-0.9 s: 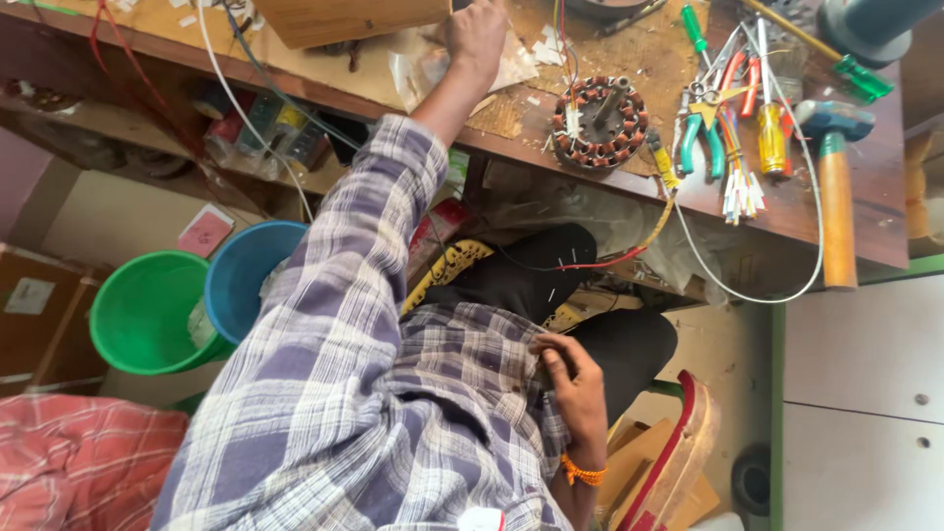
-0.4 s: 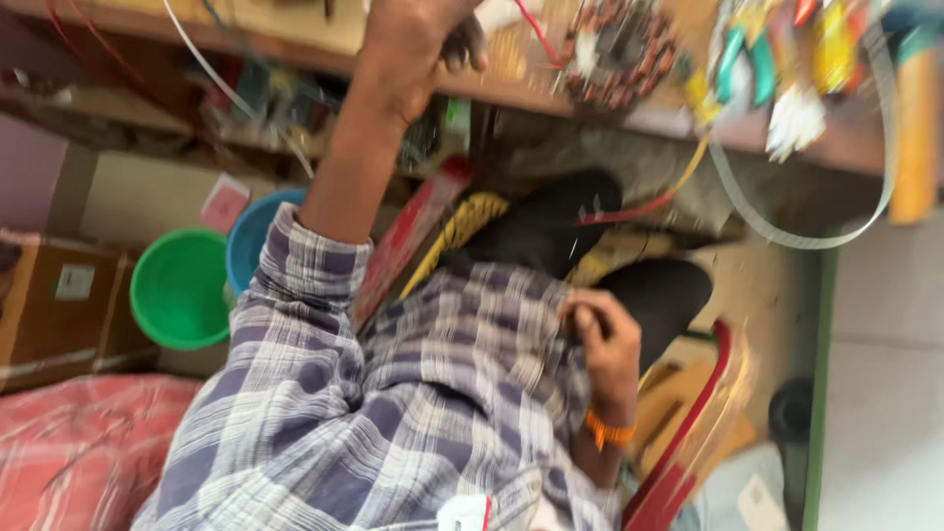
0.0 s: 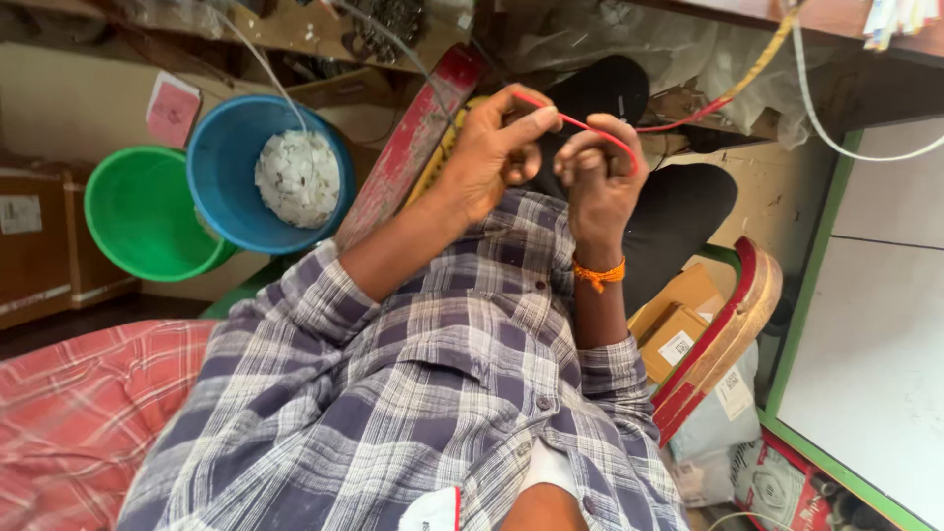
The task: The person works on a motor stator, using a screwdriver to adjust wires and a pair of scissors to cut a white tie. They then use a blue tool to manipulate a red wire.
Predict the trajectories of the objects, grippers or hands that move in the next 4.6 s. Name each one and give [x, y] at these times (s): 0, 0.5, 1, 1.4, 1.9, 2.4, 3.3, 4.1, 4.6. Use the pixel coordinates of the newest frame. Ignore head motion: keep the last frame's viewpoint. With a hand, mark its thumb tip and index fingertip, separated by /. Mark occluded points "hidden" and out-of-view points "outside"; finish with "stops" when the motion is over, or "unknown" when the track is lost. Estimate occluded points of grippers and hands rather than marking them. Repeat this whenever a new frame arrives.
short red wire: [587, 128] [608, 136] [635, 136] [645, 172] [677, 156] [656, 203] [823, 249] [663, 211] [651, 206]
left hand: [548, 108]/[547, 107] [553, 125]/[556, 115] [550, 130]/[560, 104] [558, 140]/[561, 77] [572, 162]/[587, 119] [567, 131]/[590, 137] outside [578, 198]/[596, 180] [571, 211]/[596, 174]
right hand: [594, 144]/[600, 116] [637, 149]/[632, 137] [682, 154]/[671, 138] [637, 181]/[628, 148] [634, 158]/[622, 144] [627, 169]/[614, 159] [799, 216]/[773, 208] [651, 206]/[638, 205] [630, 193]/[617, 189]

